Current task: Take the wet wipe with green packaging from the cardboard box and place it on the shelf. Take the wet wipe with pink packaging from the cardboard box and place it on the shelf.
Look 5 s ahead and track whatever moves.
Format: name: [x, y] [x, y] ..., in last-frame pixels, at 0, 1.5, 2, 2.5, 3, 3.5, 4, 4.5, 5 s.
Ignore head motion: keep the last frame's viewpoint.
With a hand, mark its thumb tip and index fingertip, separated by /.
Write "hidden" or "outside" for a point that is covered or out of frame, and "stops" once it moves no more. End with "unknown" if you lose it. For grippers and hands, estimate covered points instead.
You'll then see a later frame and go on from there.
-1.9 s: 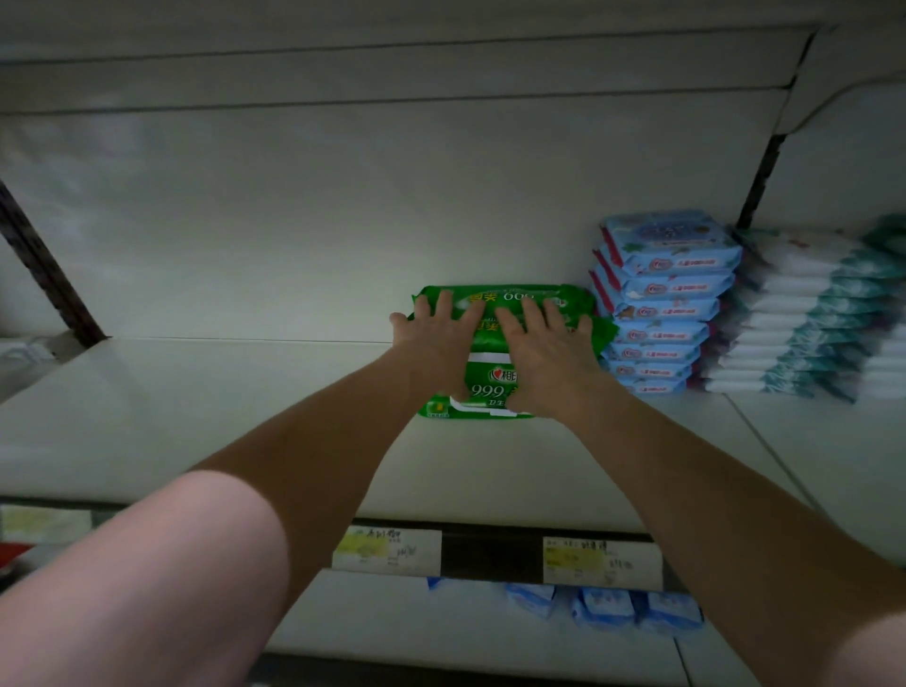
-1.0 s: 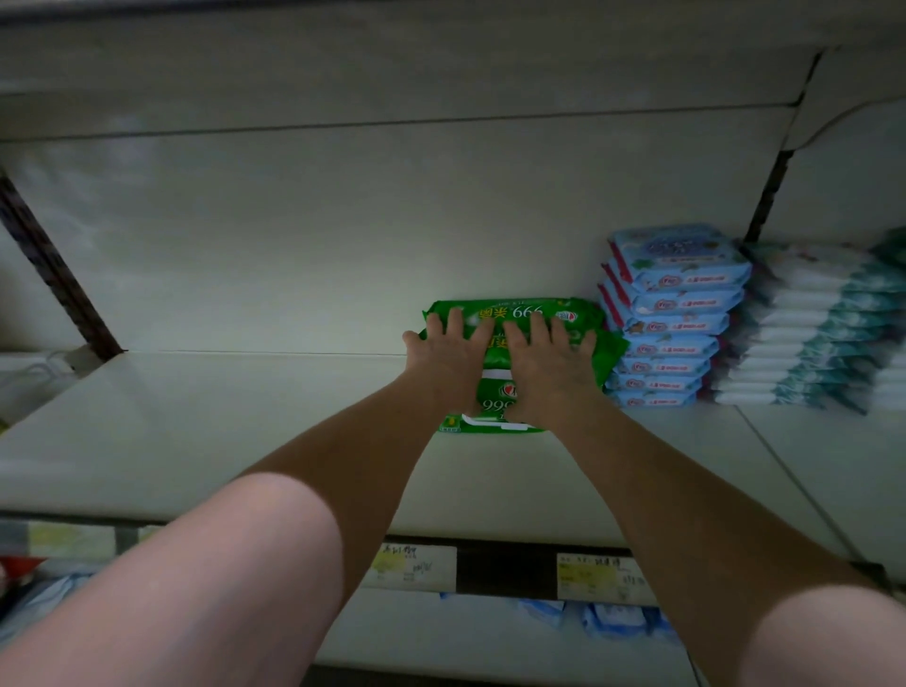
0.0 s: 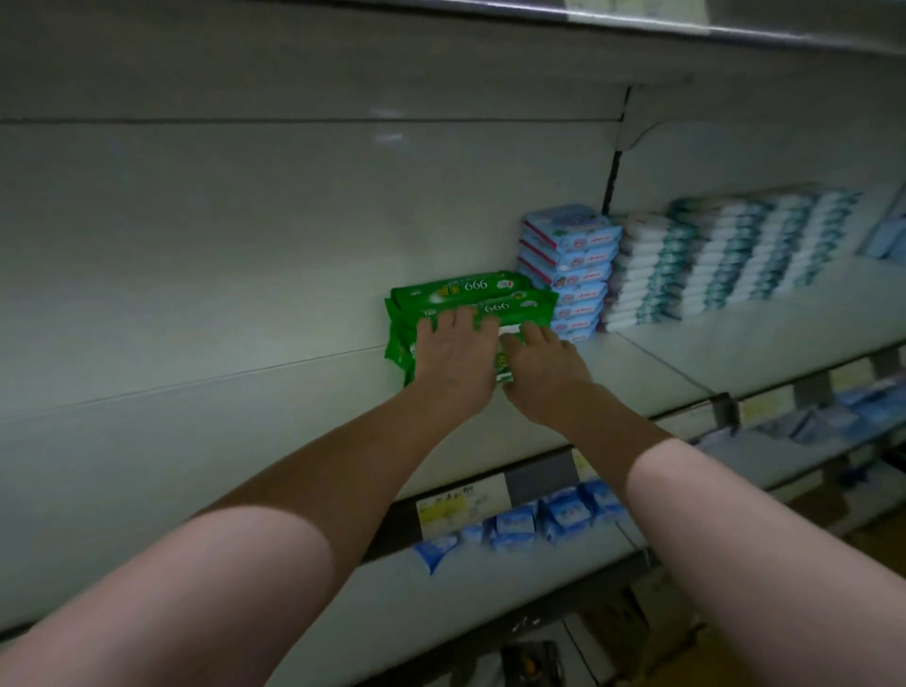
left hand: [485, 369]/[487, 315] outside unknown

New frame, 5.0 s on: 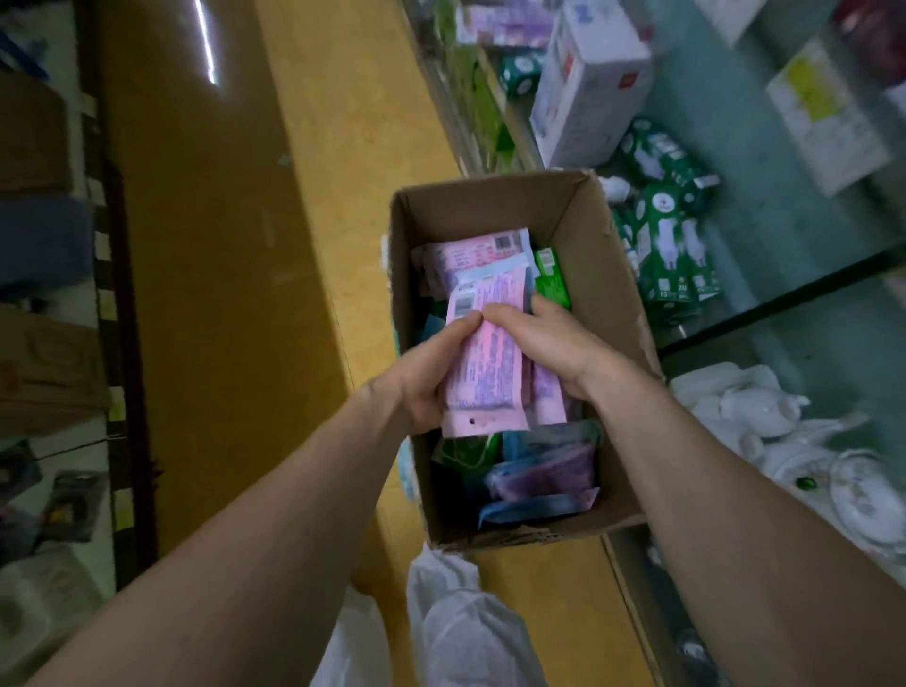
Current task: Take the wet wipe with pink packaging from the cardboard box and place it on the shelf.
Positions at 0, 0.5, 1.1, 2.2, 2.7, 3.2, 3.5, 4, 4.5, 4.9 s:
pink and blue wet wipe pack: [521, 347] [75, 326] hidden hidden hidden hidden hidden hidden hidden hidden
pink and blue wet wipe pack: [484, 357] outside hidden hidden hidden hidden hidden hidden hidden hidden
left hand: [482, 317]/[514, 342] outside unknown
right hand: [472, 307]/[480, 309] outside unknown

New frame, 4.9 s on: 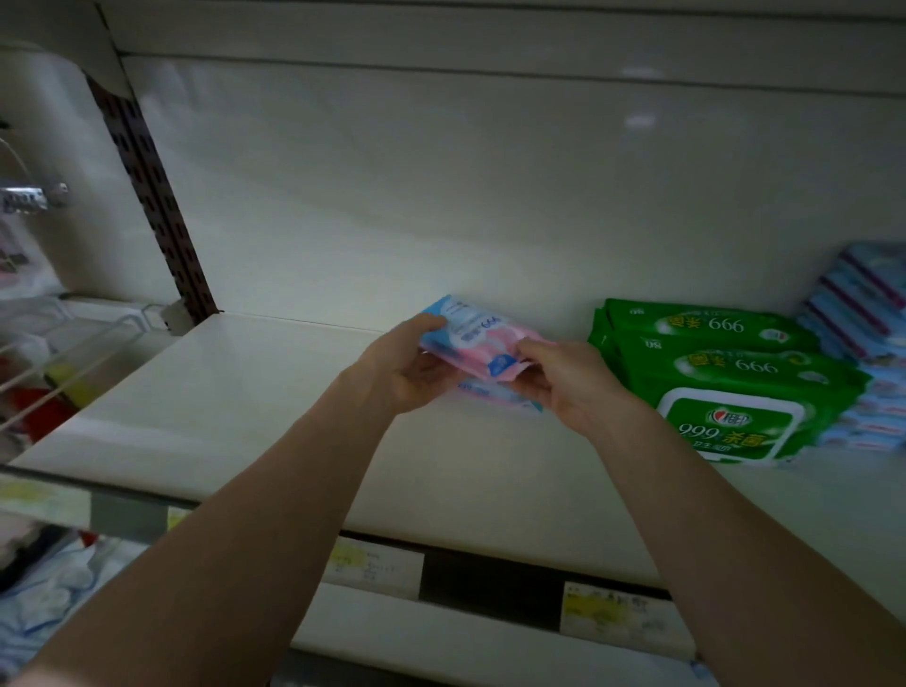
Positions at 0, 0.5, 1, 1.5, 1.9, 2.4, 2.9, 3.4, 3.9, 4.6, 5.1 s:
pink and blue wet wipe pack: [477, 337] [470, 338] [486, 355] [487, 351] [493, 346] [494, 343] [488, 347] [488, 347] hidden hidden hidden
left hand: [457, 331]/[466, 335] [440, 320]/[438, 331] [451, 355]/[451, 330] [445, 361]/[452, 326] [465, 357]/[473, 331] [477, 377]/[466, 342] [509, 442]/[504, 407] outside unknown
right hand: [507, 351]/[506, 349] [513, 334]/[545, 310] [511, 397]/[522, 367] [529, 380]/[527, 350] [519, 365]/[500, 342] [519, 391]/[504, 369] [556, 493]/[553, 452] outside unknown

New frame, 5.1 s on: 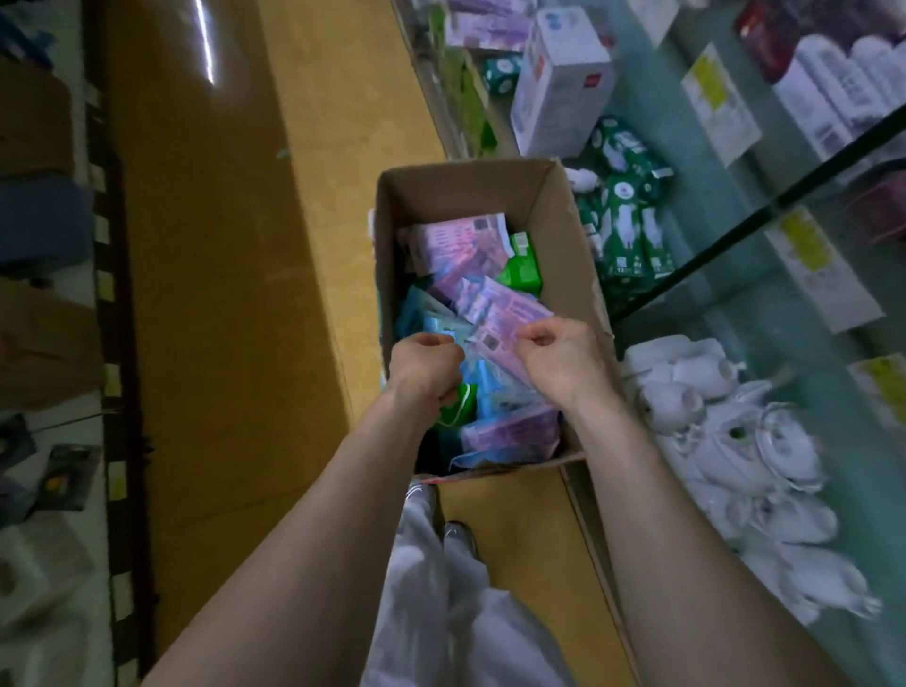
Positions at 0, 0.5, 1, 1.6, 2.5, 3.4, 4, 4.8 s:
pink and blue wet wipe pack: [512, 429] [512, 429] [537, 418] [522, 403] [489, 368] outside hidden hidden
pink and blue wet wipe pack: [498, 456] [498, 456] [481, 469] [503, 386] [454, 358] hidden hidden hidden
left hand: [456, 358]/[455, 343] [507, 423]/[492, 412] [514, 422]/[512, 407] [511, 433]/[497, 410] [475, 316]/[507, 344] unknown
right hand: [521, 340]/[512, 339] [502, 449]/[502, 435] [507, 458]/[515, 445] [520, 396]/[524, 383] [468, 317]/[484, 320] unknown

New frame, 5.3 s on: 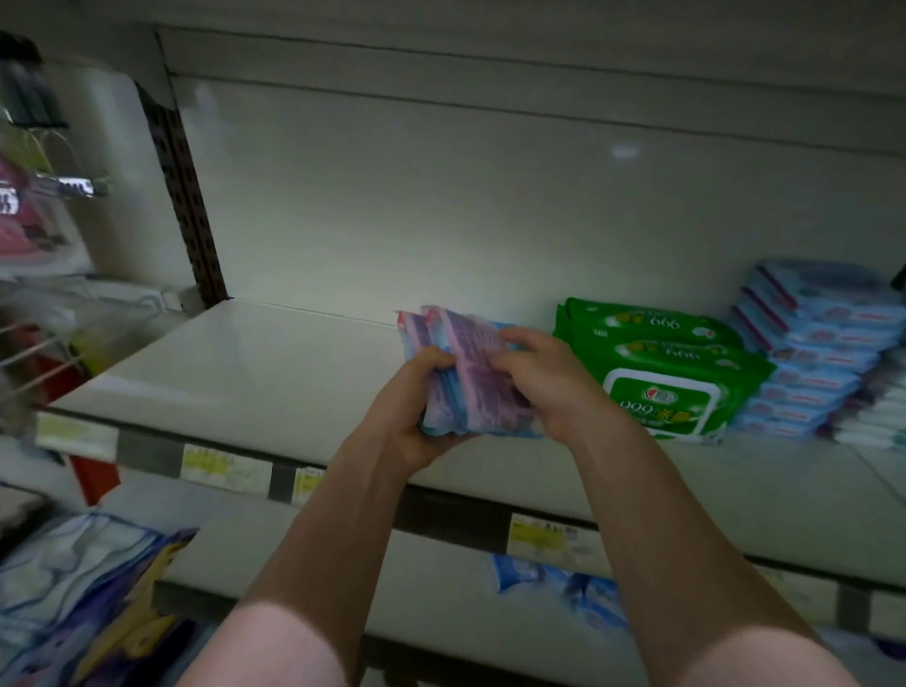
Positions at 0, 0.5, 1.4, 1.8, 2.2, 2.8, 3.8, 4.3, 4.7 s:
pink and blue wet wipe pack: [481, 371] [464, 291] [465, 300] [462, 318] [453, 317] [467, 338] stops
pink and blue wet wipe pack: [432, 375] [396, 347] [377, 299] [376, 315] [371, 301] [465, 322] [467, 298] [460, 306] [466, 309]
left hand: [464, 363]/[484, 350] [402, 315]/[425, 322] [409, 294]/[405, 300] [401, 316]/[395, 315] [372, 280]/[388, 289] [431, 338]/[434, 324] [425, 297]/[414, 300] [426, 298]/[410, 311] [454, 305]/[455, 267]
right hand: [489, 355]/[481, 332] [471, 300]/[462, 280] [498, 310]/[516, 294] [500, 322]/[488, 325] [471, 341]/[462, 318] [465, 321]/[459, 309] [519, 308]/[514, 307] [481, 329]/[489, 302] [487, 340]/[488, 306]

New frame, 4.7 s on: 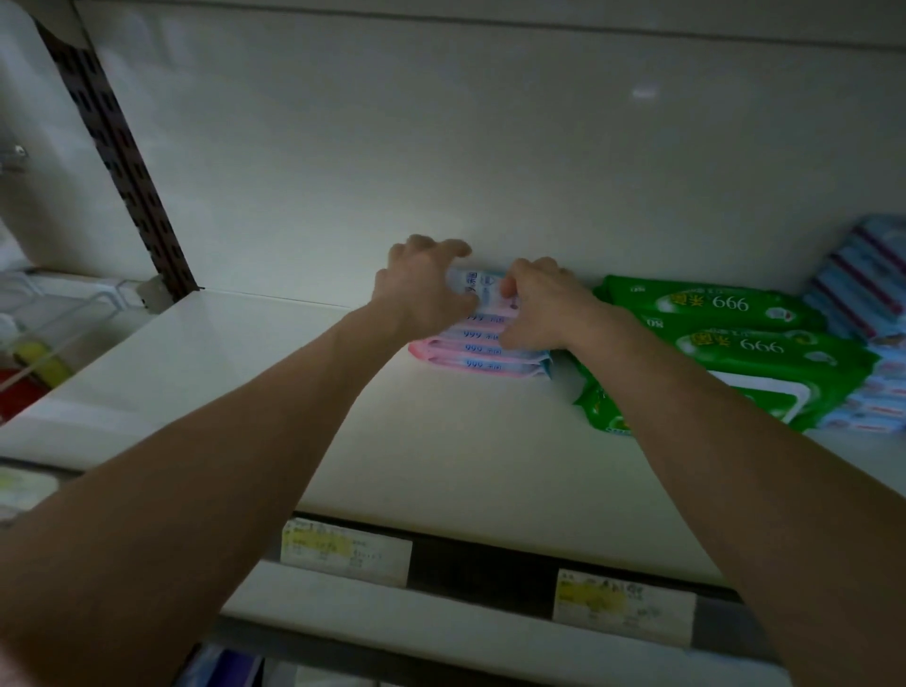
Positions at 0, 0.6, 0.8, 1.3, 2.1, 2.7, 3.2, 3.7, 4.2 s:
pink and blue wet wipe pack: [481, 295] [482, 294] [483, 295] [500, 345] [500, 345] hidden hidden hidden hidden
left hand: [467, 291]/[465, 242] [451, 315]/[471, 263] [451, 316]/[458, 262] [543, 480]/[546, 458] outside unknown
right hand: [509, 332]/[507, 289] [515, 320]/[510, 280] [514, 312]/[506, 273] [600, 498]/[581, 503] outside unknown

